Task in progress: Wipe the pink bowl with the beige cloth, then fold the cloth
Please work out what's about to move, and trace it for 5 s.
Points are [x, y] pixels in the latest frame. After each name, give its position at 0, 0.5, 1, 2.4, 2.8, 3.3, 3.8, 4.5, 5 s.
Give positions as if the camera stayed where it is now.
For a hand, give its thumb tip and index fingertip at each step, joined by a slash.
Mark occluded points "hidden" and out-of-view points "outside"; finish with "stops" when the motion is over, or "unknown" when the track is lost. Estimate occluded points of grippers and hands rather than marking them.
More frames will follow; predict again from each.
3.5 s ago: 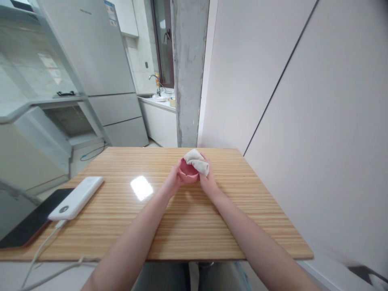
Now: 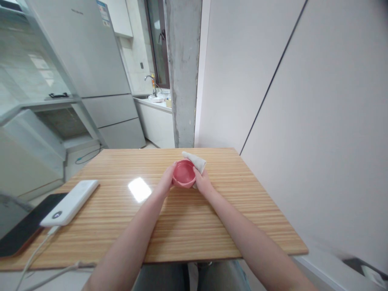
beige cloth: [197, 163] [197, 165] [200, 164] [197, 165] [198, 163] [199, 165] [196, 166] [194, 179] [193, 179]

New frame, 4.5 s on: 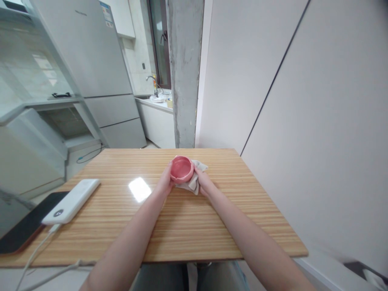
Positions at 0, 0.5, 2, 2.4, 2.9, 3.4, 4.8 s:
pink bowl: [181, 169] [180, 169] [186, 175] [182, 171] [182, 168] [202, 165] hidden
beige cloth: [194, 179] [193, 179] [199, 172] [194, 181] [192, 184] [193, 184] [192, 179]
left hand: [174, 161]/[180, 161] [172, 161]/[179, 162] [181, 167]/[181, 167] [175, 164]/[177, 163] [173, 161]/[176, 159] [187, 168]/[188, 165] [191, 193]/[192, 187]
right hand: [193, 164]/[189, 164] [192, 165]/[189, 164] [196, 165]/[192, 166] [193, 166]/[188, 165] [196, 167]/[198, 163] [211, 162]/[207, 156] unknown

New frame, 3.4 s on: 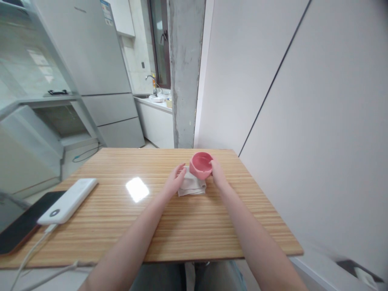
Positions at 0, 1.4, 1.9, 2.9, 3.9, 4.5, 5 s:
pink bowl: [201, 165] hidden [232, 166] stops
beige cloth: [192, 184] [191, 179] [191, 180] [184, 177] stops
left hand: [186, 168]/[187, 165] [190, 193]/[191, 187] [188, 182]/[188, 186] [162, 171]/[163, 171] [161, 177]/[158, 166] [193, 186]/[199, 171] [197, 185]/[200, 172]

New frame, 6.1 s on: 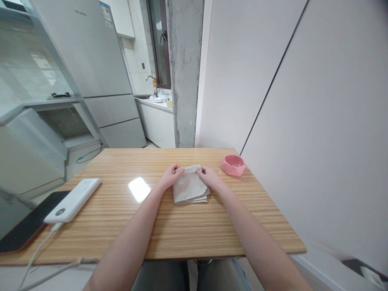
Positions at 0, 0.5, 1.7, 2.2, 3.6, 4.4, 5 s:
beige cloth: [190, 185] [191, 188] [191, 190] [189, 179] [246, 198] stops
left hand: [183, 170]/[179, 173] [180, 176]/[178, 175] [187, 174]/[182, 180] [183, 168]/[181, 169] [192, 180]/[190, 185] [188, 185]/[192, 181] [189, 185]/[191, 182]
right hand: [197, 172]/[195, 174] [197, 175]/[199, 178] [194, 167]/[193, 175] [197, 166]/[195, 165] [246, 179]/[248, 173] [189, 181]/[181, 177] [189, 181]/[180, 177]

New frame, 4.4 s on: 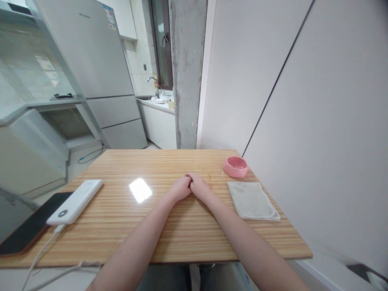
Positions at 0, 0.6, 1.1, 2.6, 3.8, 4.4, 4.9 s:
pink bowl: [236, 167] [236, 167] [239, 167] [157, 160] [125, 173] stops
beige cloth: [252, 200] [252, 200] [252, 200] [252, 200] [242, 198] [141, 201] [112, 206]
left hand: [191, 187]/[194, 183] [191, 187]/[194, 184] [195, 186]/[194, 188] [166, 167]/[162, 165] [166, 172]/[166, 170] [132, 195]/[131, 176] [129, 191]/[130, 179]
right hand: [192, 183]/[183, 178] [191, 183]/[183, 178] [222, 165]/[222, 157] [197, 173]/[193, 167] [216, 181]/[215, 181] [200, 169]/[199, 166] [195, 173]/[193, 171]

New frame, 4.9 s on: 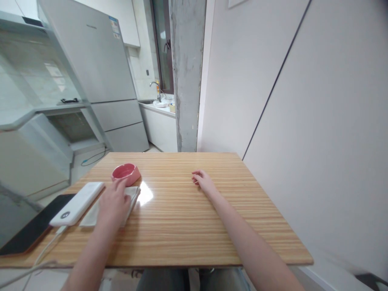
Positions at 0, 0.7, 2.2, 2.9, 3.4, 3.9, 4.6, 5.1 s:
pink bowl: [126, 175] [126, 175] hidden [189, 179] [189, 180] [189, 180] [190, 181] [187, 177]
beige cloth: [113, 207] [111, 206] [111, 206] [111, 206] [111, 206] [132, 204] [216, 161] [193, 179]
left hand: [129, 193]/[130, 181] [194, 189]/[198, 187] unknown
right hand: [194, 176]/[193, 174] [194, 186]/[185, 181] [194, 177]/[191, 166] [196, 173]/[194, 168] [196, 172]/[195, 169] [196, 171]/[195, 168] [220, 161]/[217, 155] [190, 192]/[188, 188]

